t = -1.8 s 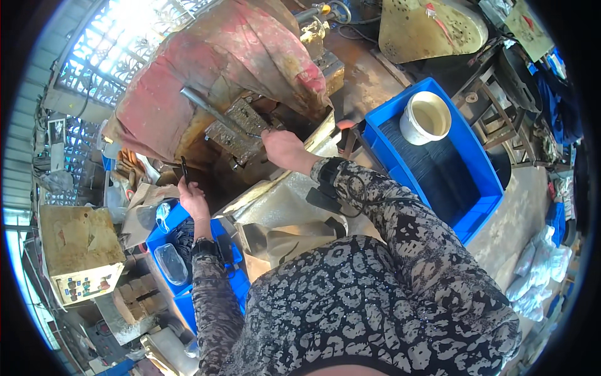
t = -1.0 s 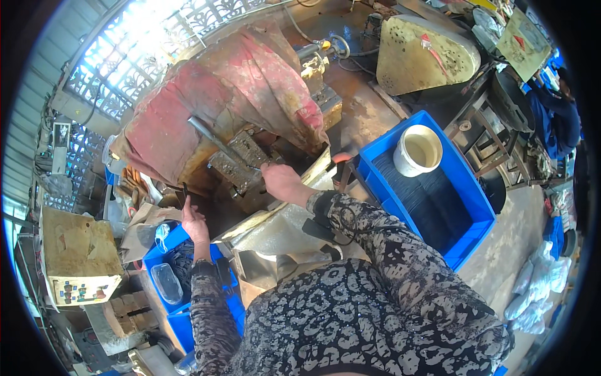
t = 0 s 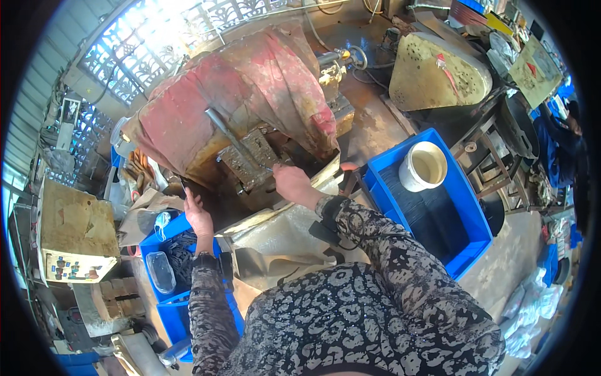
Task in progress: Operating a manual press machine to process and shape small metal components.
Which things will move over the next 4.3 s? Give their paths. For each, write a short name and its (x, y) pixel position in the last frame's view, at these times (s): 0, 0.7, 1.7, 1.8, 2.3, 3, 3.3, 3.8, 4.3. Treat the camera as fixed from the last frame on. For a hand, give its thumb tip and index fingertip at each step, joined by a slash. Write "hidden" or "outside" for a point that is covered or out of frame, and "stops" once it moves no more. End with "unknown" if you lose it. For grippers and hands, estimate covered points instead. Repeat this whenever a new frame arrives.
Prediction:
metal lever handle with hinged clamp plate: (232, 137) (232, 137) (243, 150) (247, 150) (252, 149) (253, 149) (253, 147) (252, 142) (267, 185)
bunch of dark metal strips: (269, 169) (271, 171) (205, 108) (208, 107) (214, 105) (216, 104) (218, 101) (217, 95) (272, 183)
dark flat metal strip: (184, 185) (186, 185) (194, 189) (195, 189) (198, 193) (201, 191) (203, 190) (204, 185) (221, 165)
left hand: (197, 209)/(187, 186) (200, 210)/(190, 187) (207, 208)/(200, 192) (208, 210)/(201, 192) (213, 216)/(204, 195) (215, 219)/(206, 197) (216, 217)/(208, 196) (216, 212)/(210, 193) (222, 192)/(224, 173)
right hand: (280, 179)/(279, 175) (281, 179)/(281, 176) (205, 113)/(215, 105) (209, 114)/(218, 107) (215, 113)/(225, 107) (217, 111)/(225, 106) (219, 110)/(226, 104) (215, 106)/(224, 98) (263, 196)/(268, 184)

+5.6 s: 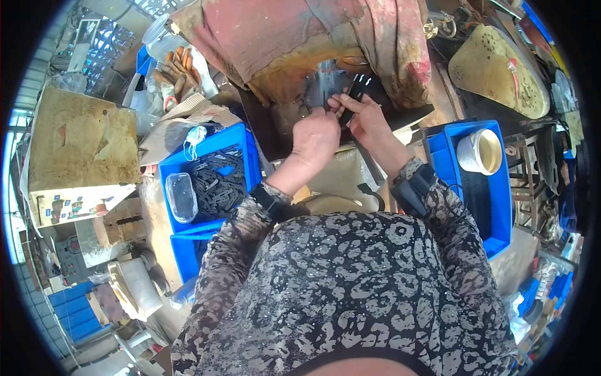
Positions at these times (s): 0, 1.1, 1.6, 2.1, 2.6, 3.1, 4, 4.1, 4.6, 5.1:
metal lever handle with hinged clamp plate: (367, 160) (365, 154) (336, 63) (328, 45) (321, 52) stops
bunch of dark metal strips: (355, 94) (378, 184) (333, 19) (317, 1) (316, 58) (334, 115) (326, 121) (329, 122) (336, 130) (325, 110)
left hand: (333, 124)/(331, 121) (308, 117)/(321, 108) (262, 131)/(264, 118) (267, 131)/(269, 119) (288, 96)/(291, 88) (322, 111)/(321, 104) (308, 103)/(308, 98) (287, 92)/(287, 87) (309, 108)/(310, 101) (317, 111)/(305, 88)
right hand: (345, 95)/(344, 92) (376, 188)/(372, 176) (320, 32)/(327, 29) (308, 17)/(315, 15) (326, 72)/(321, 73) (336, 127)/(334, 125) (335, 137)/(335, 139) (339, 136)/(338, 136) (336, 119)/(328, 127) (336, 120)/(327, 125)

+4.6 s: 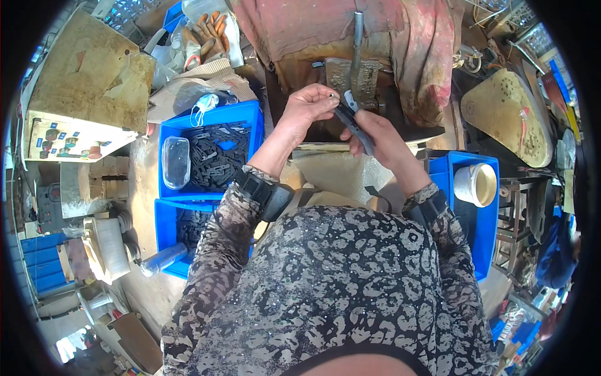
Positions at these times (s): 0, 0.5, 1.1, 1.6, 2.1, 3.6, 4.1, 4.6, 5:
bunch of dark metal strips: (355, 127) (348, 106) (384, 97) (396, 101) (392, 101) (368, 36) (357, 8) stops
dark flat metal strip: hidden hidden hidden hidden hidden (313, 96) (272, 76) stops
left hand: (334, 100)/(336, 94) (340, 105)/(334, 80) (221, 153)/(221, 148) (232, 161)/(235, 156) (213, 140)/(215, 137) (301, 116)/(310, 107) (285, 109)/(277, 79) stops
right hand: (358, 117)/(348, 123) (357, 118)/(346, 120) (381, 109)/(381, 112) (392, 113)/(389, 110) (386, 112)/(383, 109) (361, 42)/(370, 25) (350, 11)/(363, 12) stops

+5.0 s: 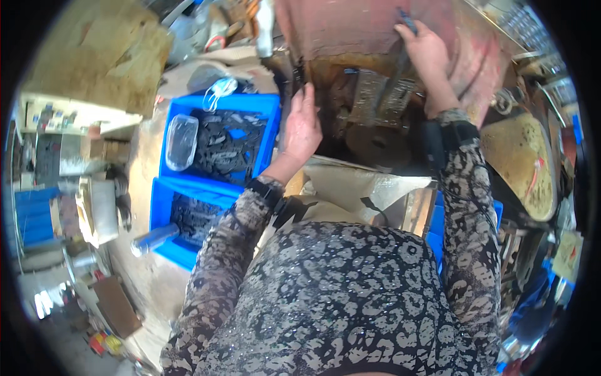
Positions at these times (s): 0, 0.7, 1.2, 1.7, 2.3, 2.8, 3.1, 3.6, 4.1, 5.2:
metal lever handle with hinged clamp plate: (394, 77) (395, 79) (397, 76) (406, 136) (395, 197) (400, 206) (400, 206) (400, 201) (401, 199) (399, 86)
bunch of dark metal strips: (407, 22) (412, 19) (414, 18) (437, 137) (389, 219) (422, 159) (409, 138) (402, 214) (388, 222) (441, 36)
dark flat metal strip: (300, 75) (313, 83) (319, 84) (331, 82) (353, 121) (382, 111) (373, 135) (372, 117) (376, 128) hidden
left hand: (310, 114)/(308, 84) (318, 118)/(316, 86) (321, 119)/(324, 92) (329, 112)/(336, 91) (343, 125)/(340, 121) (361, 130)/(352, 132) (375, 158)/(369, 153) (352, 119)/(363, 114) (354, 122)/(373, 122) (219, 149)/(224, 142)
right hand: (398, 25)/(409, 26) (402, 23)/(410, 22) (403, 23)/(412, 22) (421, 140)/(427, 131) (381, 220)/(385, 210) (416, 159)/(414, 151) (402, 131)/(400, 126) (387, 221)/(392, 201) (381, 227)/(385, 215) (425, 39)/(429, 35)

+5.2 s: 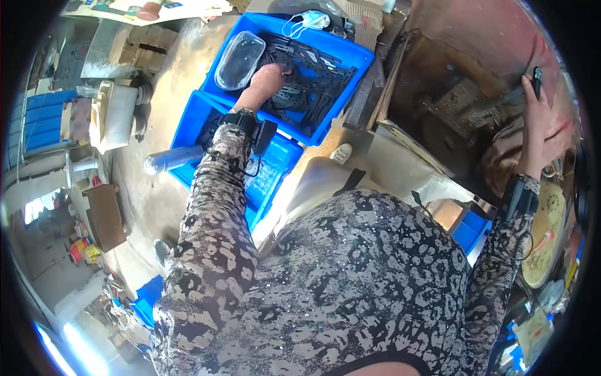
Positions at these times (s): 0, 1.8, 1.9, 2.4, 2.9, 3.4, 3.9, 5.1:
metal lever handle with hinged clamp plate: (502, 105) (492, 98) stops
bunch of dark metal strips: (537, 83) (514, 160) (514, 159) (499, 148) (477, 142) (477, 146) (477, 150) (476, 167)
left hand: (281, 77)/(289, 71) (287, 58)/(284, 57) (287, 59)/(286, 57) (342, 57)/(346, 45) (348, 58)/(350, 43) (309, 100)/(297, 92) (292, 81)/(284, 79) (299, 73)/(301, 69)
right hand: (525, 77)/(528, 75) (502, 157)/(502, 156) (504, 155)/(504, 155) (488, 149)/(488, 143) (468, 152)/(467, 150) (469, 155)/(468, 152) (469, 158)/(469, 155) (470, 175)/(470, 173)

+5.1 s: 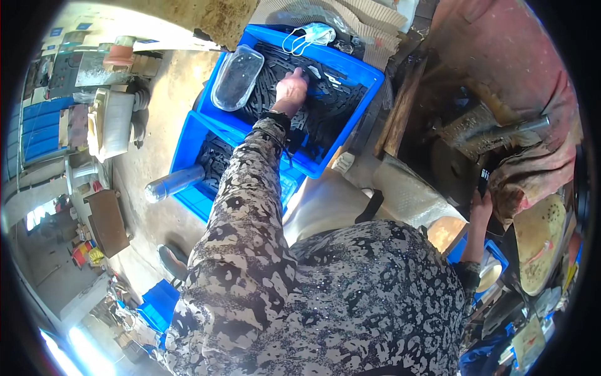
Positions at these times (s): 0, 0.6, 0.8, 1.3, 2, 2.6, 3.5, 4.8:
metal lever handle with hinged clamp plate: (509, 132) (509, 132) (509, 132) (509, 132) (515, 153) (516, 150) (518, 153) (516, 156)
bunch of dark metal strips: (483, 181) (484, 185) (483, 182) (534, 149) (529, 86) (530, 86) stops
dark flat metal strip: hidden hidden (312, 95) (332, 63) (443, 111) (422, 72) (427, 77) (425, 76)
left hand: (303, 84)/(304, 79) (313, 87)/(312, 84) (312, 103)/(308, 95) (331, 83)/(333, 65) (420, 122)/(435, 122) (406, 112)/(428, 84) (409, 118)/(429, 91) (409, 117)/(429, 90)
right hand: (476, 189)/(476, 188) (476, 193)/(476, 192) (476, 191)/(476, 191) (522, 149)/(522, 146) (523, 89)/(526, 95) (524, 90)/(526, 95) stops

